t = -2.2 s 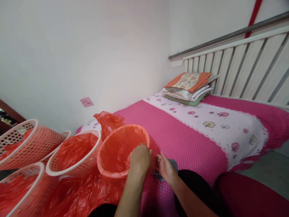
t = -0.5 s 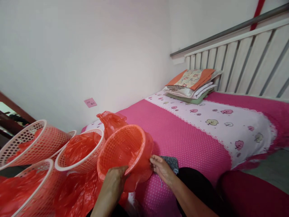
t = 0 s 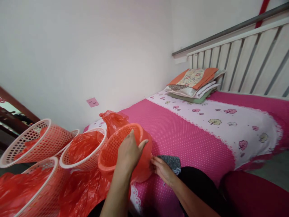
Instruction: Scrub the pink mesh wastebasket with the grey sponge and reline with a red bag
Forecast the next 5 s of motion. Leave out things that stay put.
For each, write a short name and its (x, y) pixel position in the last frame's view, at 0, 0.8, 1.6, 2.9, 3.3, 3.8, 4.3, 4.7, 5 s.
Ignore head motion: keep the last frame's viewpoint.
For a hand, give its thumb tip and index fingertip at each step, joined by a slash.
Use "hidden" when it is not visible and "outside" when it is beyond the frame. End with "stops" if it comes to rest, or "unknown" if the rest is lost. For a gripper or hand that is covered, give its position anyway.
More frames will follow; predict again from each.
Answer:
pink mesh wastebasket: (125, 152) (123, 157) (124, 159) (131, 158) (132, 153) (130, 151) (134, 152) stops
red plastic liner bag: (124, 152) (124, 156) (125, 157) (132, 160) (133, 155) (132, 152) (134, 154) stops
left hand: (144, 141)/(133, 132) (141, 149)/(138, 152) (142, 156)/(142, 157) (106, 154)/(108, 149) (111, 148)/(112, 143) (98, 148)/(109, 142) (111, 150)/(111, 144) (112, 152)/(111, 145) (110, 154)/(109, 146)
right hand: (150, 159)/(149, 162) (156, 154)/(149, 158) (155, 156)/(155, 157) unknown

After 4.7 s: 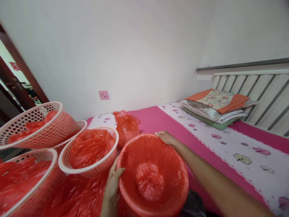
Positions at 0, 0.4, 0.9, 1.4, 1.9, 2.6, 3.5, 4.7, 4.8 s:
pink mesh wastebasket: (153, 176) (152, 177) (152, 177) (152, 174) (152, 174) (151, 171) (151, 167) stops
red plastic liner bag: (151, 178) (150, 179) (151, 176) (152, 175) (152, 176) (153, 176) (153, 170) stops
right hand: (154, 134)/(160, 138) (165, 131)/(168, 137) (168, 141)/(173, 146) (171, 141)/(174, 147) (173, 143)/(175, 150) (189, 151)/(186, 158) (178, 175)/(177, 179) (179, 183)/(174, 186) (180, 182)/(177, 186)

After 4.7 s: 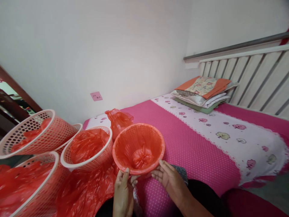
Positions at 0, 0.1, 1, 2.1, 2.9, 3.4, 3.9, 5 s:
pink mesh wastebasket: (139, 151) (139, 151) (140, 152) (139, 152) (141, 151) (140, 155) (140, 156) (141, 158)
left hand: (132, 167)/(129, 165) (132, 166)/(129, 165) (135, 168)/(133, 167) (134, 169)/(131, 166) (137, 170)/(134, 168) (137, 175)/(133, 170) (138, 178)/(134, 176) (105, 173)/(108, 169)
right hand: (159, 160)/(157, 164) (160, 159)/(160, 163) (157, 163)/(152, 165) (162, 162)/(160, 169) (155, 169)/(153, 168) (154, 176)/(149, 175) (162, 175)/(158, 180) (156, 178)/(150, 177)

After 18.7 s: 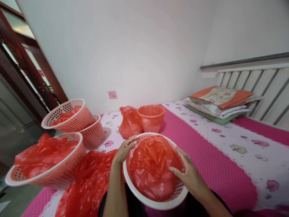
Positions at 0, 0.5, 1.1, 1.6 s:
filled red plastic bag: (154, 168) (152, 167) (145, 169) (148, 161)
left hand: (140, 144)/(140, 139) (142, 147)/(142, 135) (142, 148)/(143, 145) (142, 156)/(140, 132)
right hand: (172, 165)/(175, 148) (171, 167)/(172, 147) (158, 160)/(145, 149) (162, 130)/(162, 130)

